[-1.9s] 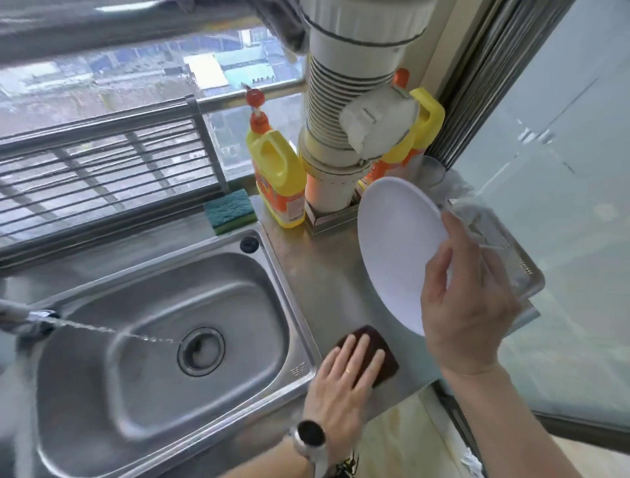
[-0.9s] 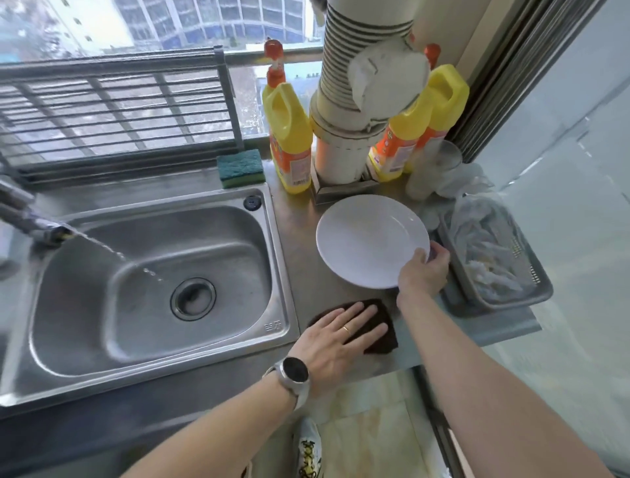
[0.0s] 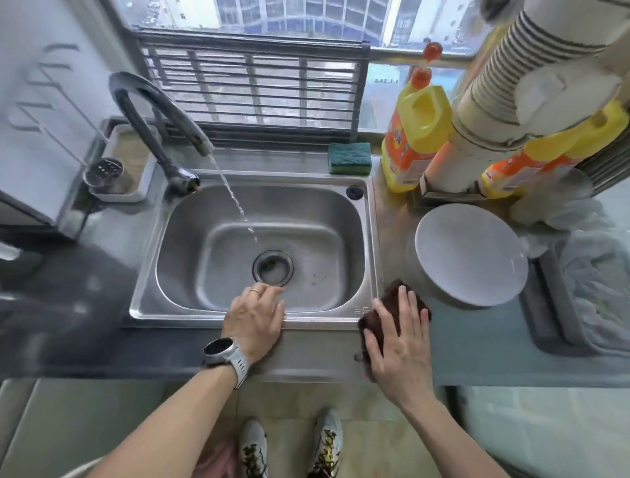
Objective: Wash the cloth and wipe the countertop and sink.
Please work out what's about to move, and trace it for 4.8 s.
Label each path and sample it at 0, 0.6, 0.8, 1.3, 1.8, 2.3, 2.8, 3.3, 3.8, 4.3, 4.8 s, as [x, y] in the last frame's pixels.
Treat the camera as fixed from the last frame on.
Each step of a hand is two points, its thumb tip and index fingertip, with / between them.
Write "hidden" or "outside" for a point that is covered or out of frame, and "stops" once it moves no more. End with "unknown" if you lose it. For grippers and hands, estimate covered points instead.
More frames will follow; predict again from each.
dark brown cloth: [390, 317] [253, 334] [173, 317] [123, 309] [80, 272] [156, 215] [221, 310] [340, 280] [354, 202] [229, 215] [228, 186]
left hand: [280, 302]/[279, 297] [199, 318]/[196, 315] [132, 318]/[136, 308] [72, 307]/[85, 291] outside/[14, 296] [39, 287]/[56, 270] [169, 288]/[178, 284] [227, 303]/[214, 312] [190, 245]/[190, 243] [166, 234]/[187, 229] [171, 235]/[190, 228]
right hand: [372, 331]/[378, 302] [228, 354]/[244, 316] [147, 341]/[158, 305] [94, 356]/[94, 315] [55, 309]/[72, 267] [152, 230]/[179, 211] [211, 321]/[232, 299] [345, 299]/[344, 282] [365, 232]/[361, 199] [238, 204]/[228, 204] unknown

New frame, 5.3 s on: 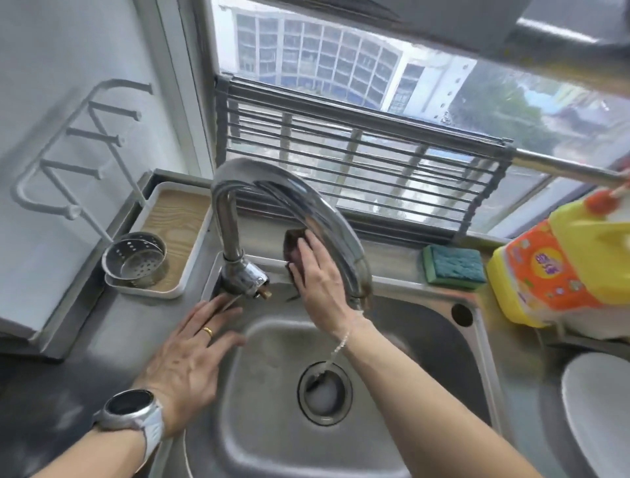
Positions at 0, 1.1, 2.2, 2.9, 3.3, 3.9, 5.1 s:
dark brown cloth: [295, 250] [465, 330] [461, 312] [446, 344] [439, 464] [209, 390] [436, 364]
left hand: [205, 360]/[240, 344] [212, 356]/[237, 346] [213, 354]/[238, 346] [217, 357]/[238, 348] [217, 371]/[232, 365] [204, 342]/[228, 325] [256, 449]/[242, 447]
right hand: [300, 267]/[303, 233] [481, 351]/[484, 319] [474, 329]/[477, 298] [477, 382]/[454, 348] outside/[437, 473] [184, 399]/[195, 395] [452, 387]/[458, 382]

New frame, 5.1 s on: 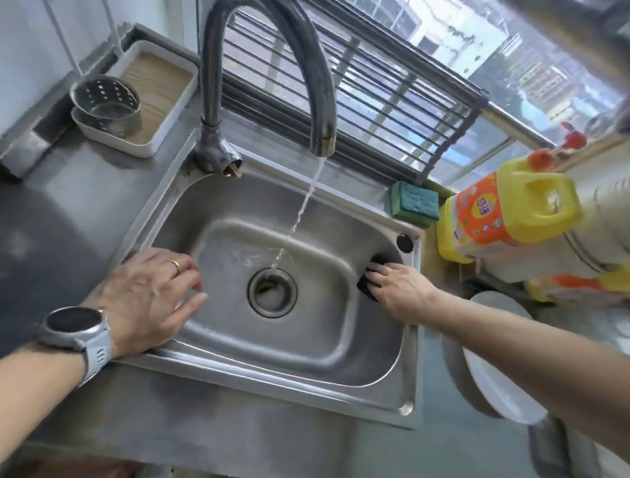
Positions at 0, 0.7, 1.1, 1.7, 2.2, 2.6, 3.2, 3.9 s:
dark brown cloth: [372, 279] [266, 214] [354, 294] [195, 211] [179, 237] [266, 348] [239, 243] [198, 276]
left hand: [204, 293]/[190, 295] [203, 283]/[192, 285] [197, 283]/[189, 289] [148, 221]/[178, 200] [140, 218]/[167, 207] [165, 261]/[180, 262] [158, 257]/[184, 256] [156, 258]/[183, 259]
right hand: [380, 295]/[386, 297] [292, 223]/[275, 221] [362, 307]/[361, 307] [201, 208]/[195, 207] [171, 249]/[156, 247] [274, 354]/[272, 358] [255, 263]/[233, 241] [212, 302]/[186, 291]

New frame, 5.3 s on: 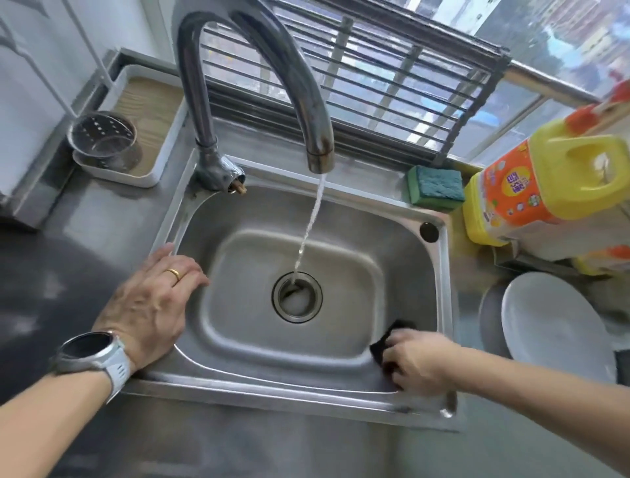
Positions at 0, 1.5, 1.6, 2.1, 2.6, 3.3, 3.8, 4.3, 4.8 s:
dark brown cloth: [392, 345] [283, 246] [281, 246] [333, 274] [323, 263] [301, 272] [279, 259] [304, 289] [304, 286]
left hand: [173, 289]/[200, 280] [272, 220]/[273, 249] [275, 219]/[302, 243] [316, 235]/[318, 244] [309, 223]/[332, 240] [272, 260]/[281, 249] [263, 226]/[267, 224] [295, 299]/[292, 290] [314, 315]/[307, 306]
right hand: [383, 368]/[393, 377] [276, 238]/[282, 240] [283, 241]/[290, 238] [337, 282]/[337, 265] [329, 230]/[310, 250] [302, 258]/[286, 260] [259, 276]/[241, 281] [304, 300]/[297, 284] [317, 302]/[324, 297]

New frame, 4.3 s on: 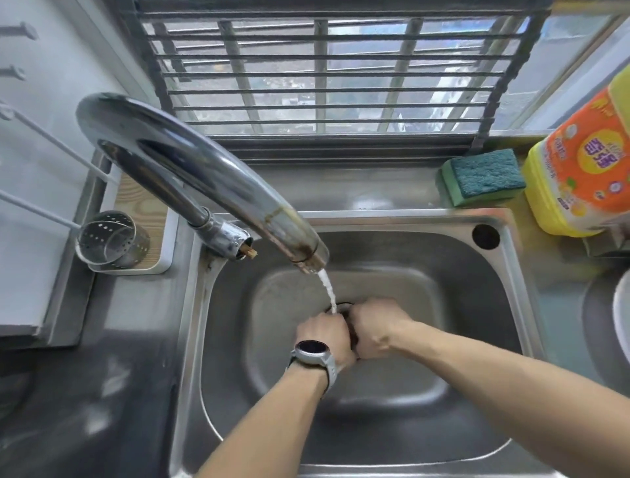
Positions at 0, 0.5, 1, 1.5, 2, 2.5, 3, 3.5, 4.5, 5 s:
dark brown cloth: [349, 328] [348, 326] [330, 320] [300, 311] [336, 303] [338, 310] [339, 340] [337, 370] [365, 362] [368, 340]
left hand: [341, 343]/[337, 331] [367, 359]/[356, 354] [319, 309]/[328, 314] [278, 286]/[297, 293] [329, 275]/[326, 284] [326, 292]/[325, 290] [336, 333]/[312, 341] [346, 378]/[346, 313] [348, 374]/[344, 367] [381, 380]/[364, 365]
right hand: [352, 343]/[342, 322] [368, 338]/[374, 333] [340, 332]/[349, 307] [303, 292]/[305, 313] [339, 277]/[335, 288] [348, 289]/[347, 293] [369, 336]/[367, 308] [316, 385]/[316, 375] [374, 374]/[376, 369] [381, 371]/[380, 333]

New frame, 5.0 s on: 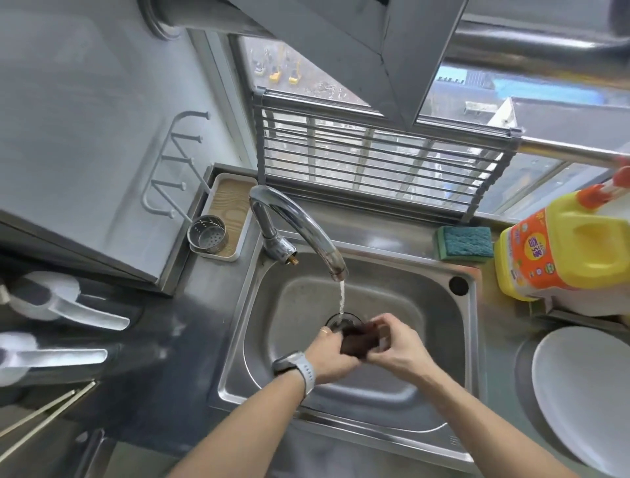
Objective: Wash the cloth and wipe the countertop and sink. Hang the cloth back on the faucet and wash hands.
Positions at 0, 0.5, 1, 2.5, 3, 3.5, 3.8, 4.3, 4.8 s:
dark brown cloth: [359, 340] [351, 340] [346, 318] [279, 222] stops
left hand: [362, 363]/[353, 354] [332, 341]/[336, 361] [269, 344]/[271, 332] unknown
right hand: [363, 358]/[368, 334] [384, 350]/[381, 339] [436, 301]/[423, 286] [314, 286]/[329, 277] unknown

